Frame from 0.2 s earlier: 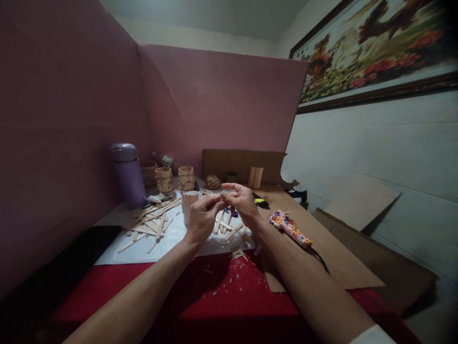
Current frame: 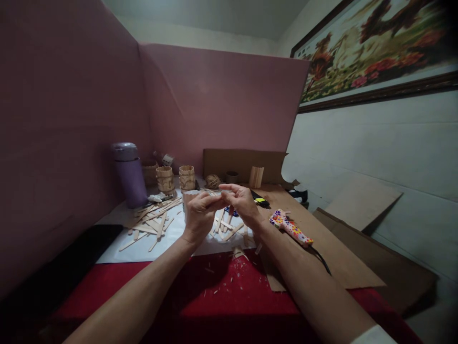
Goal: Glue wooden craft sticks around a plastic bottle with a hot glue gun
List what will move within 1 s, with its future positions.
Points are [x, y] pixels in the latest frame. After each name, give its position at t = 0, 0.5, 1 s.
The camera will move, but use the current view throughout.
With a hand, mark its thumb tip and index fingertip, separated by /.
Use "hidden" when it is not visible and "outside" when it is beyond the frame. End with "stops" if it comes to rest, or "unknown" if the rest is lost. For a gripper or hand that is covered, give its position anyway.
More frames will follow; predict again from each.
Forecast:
left hand: [225, 201]/[226, 201] [206, 180]/[203, 212] outside
right hand: [218, 191]/[218, 188] [251, 169]/[242, 180] [240, 170]/[236, 183]

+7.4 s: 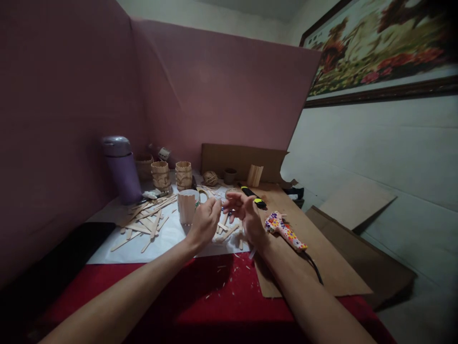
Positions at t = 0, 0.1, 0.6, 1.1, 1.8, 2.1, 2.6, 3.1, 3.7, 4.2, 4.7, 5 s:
plastic bottle covered with craft sticks: [187, 207] [187, 207] [187, 207] [187, 207] [187, 207] [187, 207] [189, 206] [191, 207] [205, 204] [203, 202] [202, 202] [199, 200]
wooden craft stick: hidden [219, 203] [224, 219] [234, 229] [231, 213] hidden hidden hidden hidden hidden hidden hidden
left hand: [222, 200]/[217, 213] [222, 205]/[216, 222] [229, 213]/[232, 215] [236, 229]/[226, 242] [232, 232]/[241, 239] [197, 192]/[194, 180] [193, 212]/[192, 188] [195, 214]/[195, 197] [209, 201]/[214, 199] [211, 201]/[214, 196] [212, 200]/[214, 198] [207, 198]/[209, 194]
right hand: [253, 194]/[228, 196] [263, 187]/[228, 190] [243, 196]/[210, 235] [250, 186]/[253, 196] [231, 200]/[231, 206] [232, 200]/[230, 211] [230, 202]/[230, 214] [229, 203]/[229, 215] [212, 221]/[212, 199] [214, 220]/[210, 200] [211, 221]/[207, 200] [215, 216]/[214, 196]

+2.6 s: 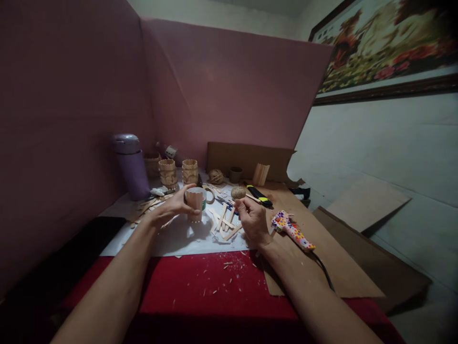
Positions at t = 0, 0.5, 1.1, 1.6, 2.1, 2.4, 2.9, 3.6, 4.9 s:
plastic bottle covered with craft sticks: [195, 204] [197, 205] [211, 201] [210, 200] [208, 200] [205, 197] [205, 194] [207, 196] [207, 200]
floral hot glue gun: [291, 229] [291, 229] [291, 229] [291, 229] [291, 229] [291, 229] [285, 222] [305, 215] [232, 212]
left hand: [200, 209]/[198, 186] [201, 211]/[201, 195] [216, 199]/[221, 196] [218, 198]/[221, 194] [219, 197]/[220, 196] [214, 195]/[215, 192] [209, 190]/[211, 189] [213, 194]/[214, 190] [211, 194]/[217, 201]
right hand: [237, 199]/[236, 212] [235, 200]/[235, 213] [219, 218]/[219, 196] [220, 217]/[217, 197] [218, 218]/[214, 198] [221, 213]/[220, 194] [281, 226]/[289, 219] [300, 215]/[306, 223] [232, 224]/[238, 241]

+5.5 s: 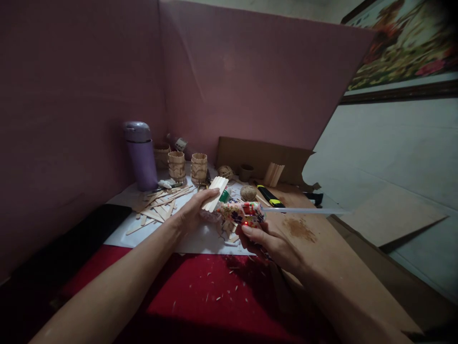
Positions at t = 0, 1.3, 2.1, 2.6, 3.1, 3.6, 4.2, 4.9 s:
floral hot glue gun: [244, 214] [245, 212] [247, 211] [249, 208] [250, 207] [253, 205] [255, 203] [259, 201]
right hand: [240, 225]/[248, 246] [242, 223]/[241, 237] [243, 220]/[245, 238] [244, 218]/[246, 235] [246, 215]/[246, 234] [247, 213]/[247, 230] [249, 209]/[246, 224] [251, 205]/[247, 219]

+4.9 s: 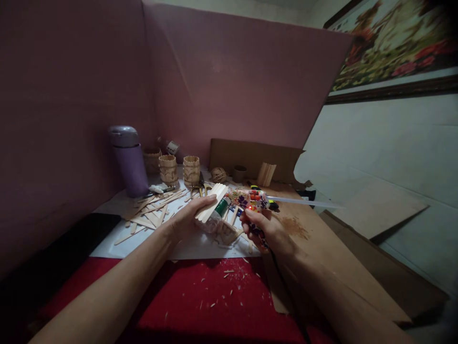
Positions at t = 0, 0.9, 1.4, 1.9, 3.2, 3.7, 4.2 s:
plastic bottle covered with craft sticks: [213, 206] [214, 206] [215, 206] [202, 188] [207, 193] [216, 203] [216, 204]
floral hot glue gun: [250, 203] [253, 201] [266, 193] [279, 225] [285, 238] stops
wooden craft stick: hidden hidden hidden hidden [235, 192] [226, 200] [224, 202]
left hand: [216, 198]/[224, 207] [217, 197]/[223, 206] [217, 199]/[224, 205] [202, 183]/[208, 181] [208, 187]/[216, 185] [220, 195]/[225, 195] [222, 195]/[226, 196]
right hand: [244, 207]/[240, 222] [245, 206]/[240, 218] [261, 202]/[248, 206] [284, 227]/[280, 228] [237, 174]/[240, 162] [230, 182]/[235, 177] [227, 185]/[232, 178]

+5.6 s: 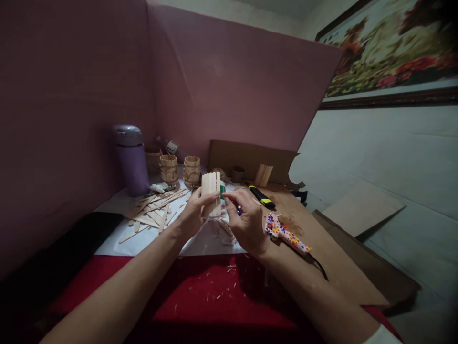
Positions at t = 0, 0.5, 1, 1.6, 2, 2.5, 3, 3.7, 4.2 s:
plastic bottle covered with craft sticks: [213, 195] [211, 194] [211, 195] [207, 192] [210, 192] [209, 192] [197, 194] [201, 202] [201, 203]
wooden craft stick: [218, 194] [217, 192] [216, 193] [211, 190] [215, 190] [215, 190] [205, 194] hidden hidden
left hand: [223, 192]/[218, 186] [219, 185]/[215, 184] [220, 187]/[214, 184] [214, 187]/[210, 185] [218, 188]/[211, 184] [218, 187]/[210, 182] [208, 195]/[193, 180] [214, 208]/[199, 179] [212, 208]/[203, 186]
right hand: [228, 199]/[221, 197] [225, 206]/[216, 197] [223, 207]/[215, 198] [222, 211]/[214, 204] [216, 213]/[216, 205] [215, 218]/[219, 202] [223, 209]/[222, 202] [217, 222]/[224, 222] [224, 203]/[212, 186]

